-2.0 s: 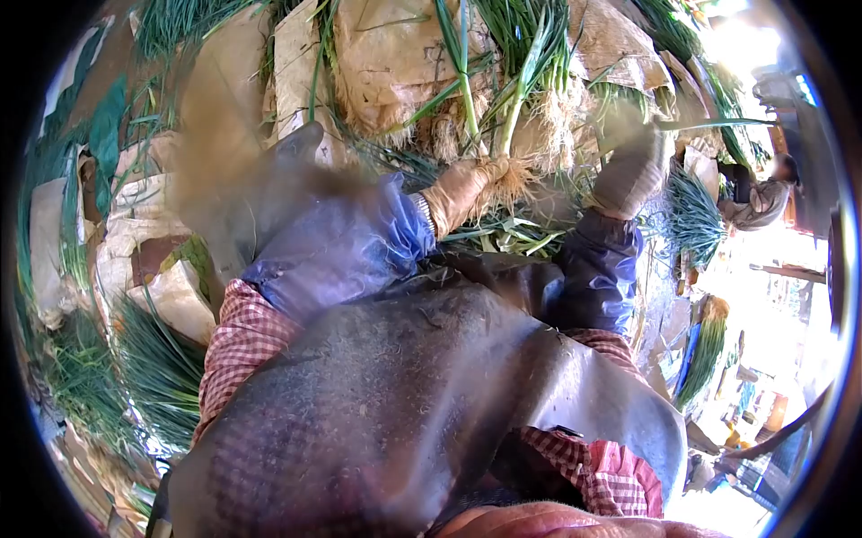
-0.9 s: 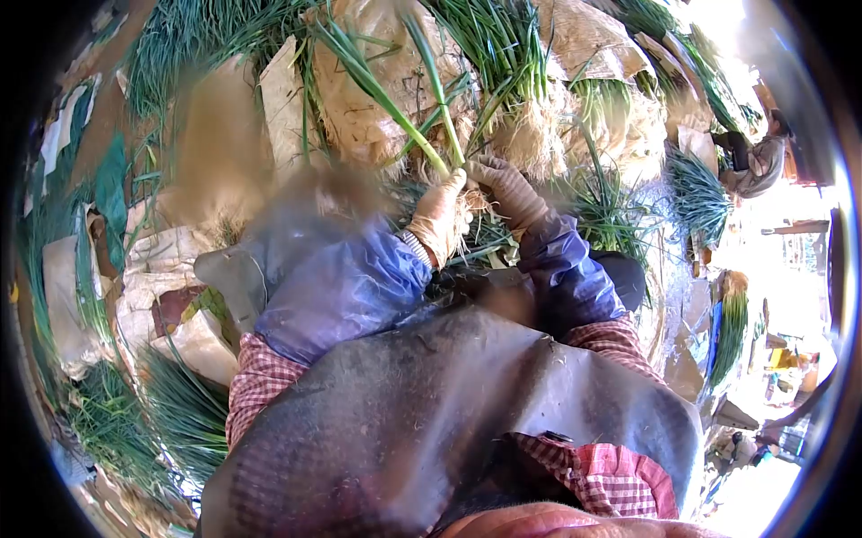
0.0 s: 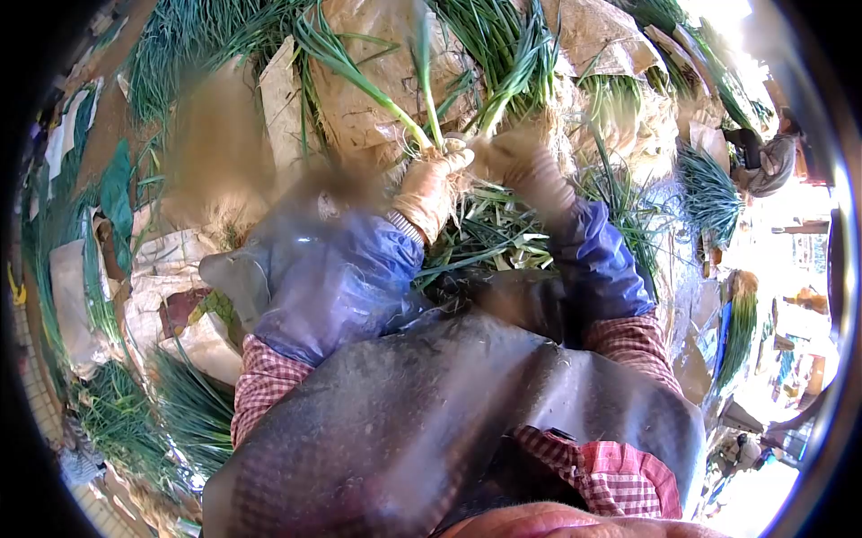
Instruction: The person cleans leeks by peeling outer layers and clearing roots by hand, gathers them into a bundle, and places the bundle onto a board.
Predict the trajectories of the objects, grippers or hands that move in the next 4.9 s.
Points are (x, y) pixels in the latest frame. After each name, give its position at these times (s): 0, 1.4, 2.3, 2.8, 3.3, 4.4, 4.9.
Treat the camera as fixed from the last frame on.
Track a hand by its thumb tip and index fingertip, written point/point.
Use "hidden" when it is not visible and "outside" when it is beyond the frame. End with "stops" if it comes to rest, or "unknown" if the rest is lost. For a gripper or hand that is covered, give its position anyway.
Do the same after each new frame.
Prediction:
bunch of leeks: (420, 118) (437, 138) (429, 141) (416, 136) (427, 140) (423, 136) (404, 128)
left hand: (463, 154)/(461, 148) (461, 165)/(471, 166) (450, 174)/(458, 176) (426, 161)/(438, 157) (427, 165)/(435, 164) (445, 175)/(453, 158) (429, 160)/(433, 148)
right hand: (482, 154)/(485, 157) (589, 119)/(588, 107) (479, 160)/(474, 156) (492, 219)/(488, 194) (507, 170)/(493, 163) (485, 160)/(474, 143) (473, 141)/(469, 140)

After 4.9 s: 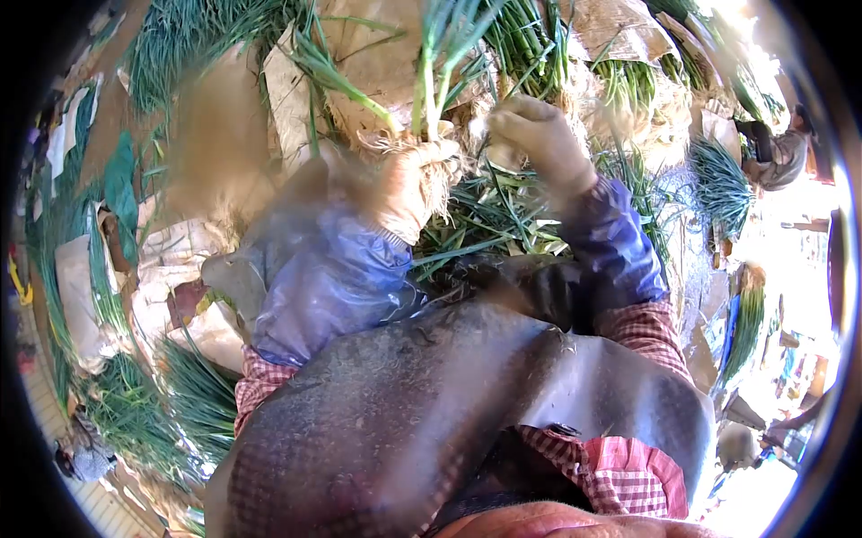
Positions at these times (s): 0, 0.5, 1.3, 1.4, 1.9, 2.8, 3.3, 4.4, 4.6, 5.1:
bunch of leeks: (418, 110) (382, 71) (450, 113) (453, 122) (440, 130) (417, 119) (448, 147) (448, 152) (444, 150) (454, 154)
left hand: (444, 144)/(448, 131) (411, 116)/(411, 96) (483, 160)/(487, 147) (490, 168)/(493, 158) (488, 171)/(484, 163) (459, 148)/(464, 149) (494, 197)/(493, 189) (493, 214)/(507, 208) stops
right hand: (491, 125)/(486, 124) (516, 206)/(520, 200) (516, 128)/(508, 159) (533, 106)/(518, 136) (502, 118)/(500, 113) (476, 315)/(467, 309) (488, 146)/(487, 144) (473, 104)/(449, 116) (464, 139)/(458, 132) (479, 152)/(470, 138)

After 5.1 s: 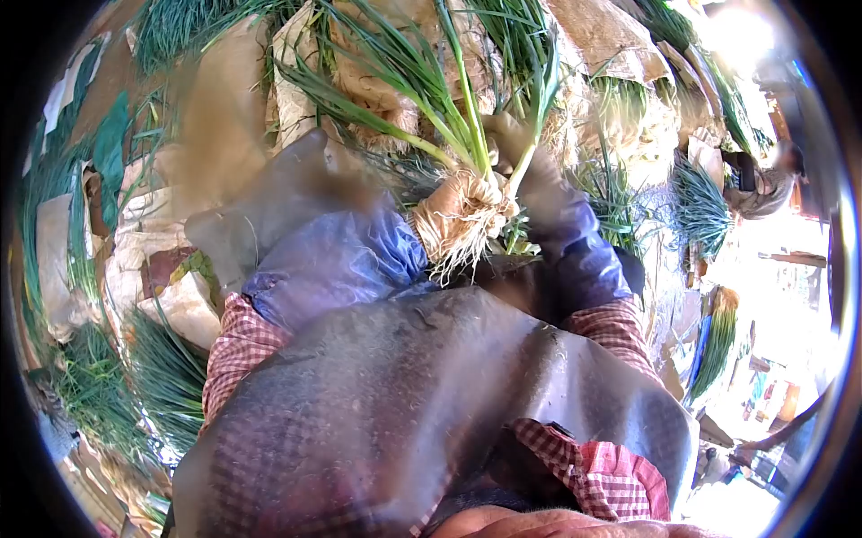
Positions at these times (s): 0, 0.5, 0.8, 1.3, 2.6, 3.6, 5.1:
bunch of leeks: (461, 134) (468, 140) (457, 136) (427, 90) (402, 99) (396, 102) (407, 114)
left hand: (495, 193)/(506, 190) (502, 195)/(508, 189) (493, 191)/(498, 190) (457, 132)/(478, 115) (455, 141)/(463, 124) (449, 141)/(455, 123) (441, 167)/(459, 150)
right hand: (479, 142)/(472, 128) (485, 126)/(478, 137) (482, 197)/(484, 192) (546, 108)/(547, 95) (490, 124)/(495, 112) (552, 83)/(548, 78) (496, 115)/(481, 100)

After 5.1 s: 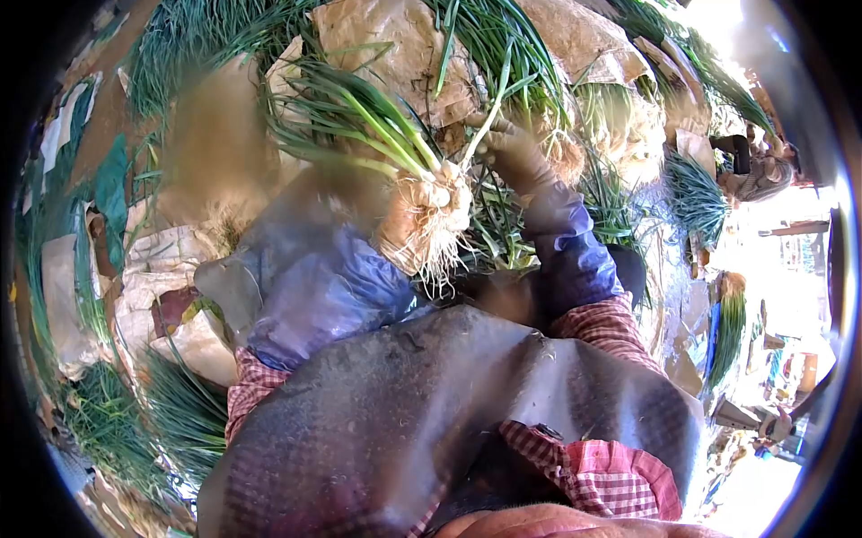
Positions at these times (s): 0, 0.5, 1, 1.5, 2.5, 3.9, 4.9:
bunch of leeks: (401, 145) (386, 150) (412, 161) (407, 162) (406, 155) (412, 160) (414, 169)
left hand: (439, 194)/(454, 176) (430, 184)/(448, 170) (457, 208)/(467, 193) (452, 206)/(455, 192) (463, 203)/(472, 187) (475, 221)/(477, 213) (471, 216)/(471, 205)
right hand: (485, 137)/(469, 124) (482, 276)/(463, 264) (470, 169)/(466, 168) (465, 197)/(459, 188) (484, 188)/(483, 192) (505, 131)/(501, 138) (469, 174)/(467, 188)

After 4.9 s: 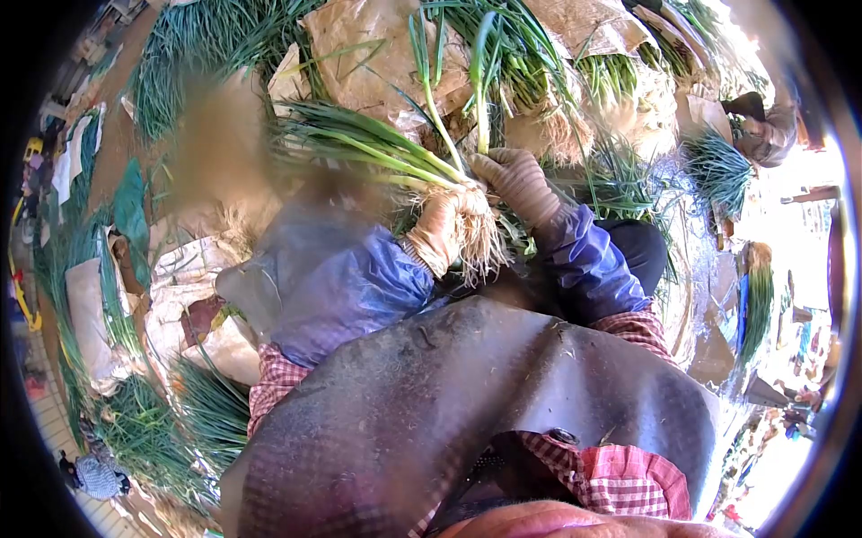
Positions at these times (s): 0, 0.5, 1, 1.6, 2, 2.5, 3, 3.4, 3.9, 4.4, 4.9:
bunch of leeks: (418, 159) (412, 152) (397, 147) (404, 126) (409, 122) (431, 135) (424, 131) (433, 139) (428, 136) (422, 146) (417, 146)
single leek: hidden hidden hidden hidden hidden hidden (491, 88) (466, 104) hidden hidden hidden
left hand: (479, 200)/(478, 189) (460, 194)/(468, 179) (436, 183)/(468, 166) (440, 184)/(469, 128) (453, 181)/(470, 151) (488, 189)/(499, 162) (485, 170)/(489, 146) (484, 174)/(491, 150) (463, 172)/(475, 155) (469, 183)/(478, 165) (462, 182)/(473, 166)
right hand: (473, 158)/(473, 173) (471, 171)/(489, 167) (497, 228)/(499, 219) (448, 71)/(455, 47) (499, 132)/(500, 120) (560, 95)/(561, 93) (508, 122)/(496, 125) (493, 119)/(495, 112) (520, 135)/(496, 153) (506, 97)/(494, 105) (485, 151)/(480, 149)

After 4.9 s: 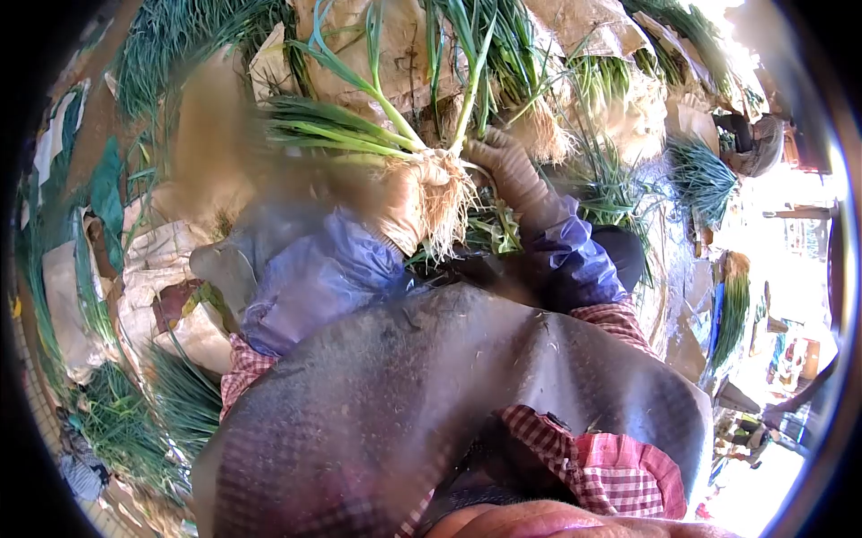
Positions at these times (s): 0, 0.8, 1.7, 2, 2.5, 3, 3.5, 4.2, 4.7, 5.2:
bunch of leeks: (396, 137) (410, 141) (387, 107) (410, 122) (419, 115) (410, 117) (410, 132) (419, 135) (399, 133) (396, 128)
single leek: hidden hidden hidden hidden hidden (504, 95) (484, 99) hidden hidden hidden
left hand: (440, 177)/(453, 161) (445, 191)/(456, 174) (428, 154)/(439, 132) (449, 177)/(458, 153) (450, 173)/(470, 145) (445, 170)/(463, 142) (451, 178)/(471, 157) (439, 188)/(470, 172) (422, 169)/(445, 150) (402, 153)/(435, 154)
right hand: (467, 146)/(461, 144) (459, 188)/(458, 184) (487, 169)/(489, 164) (534, 89)/(542, 84) (536, 100)/(539, 98) (482, 140)/(487, 140) (452, 137)/(450, 132) (483, 98)/(481, 74) (470, 152)/(472, 156) (465, 249)/(464, 243)

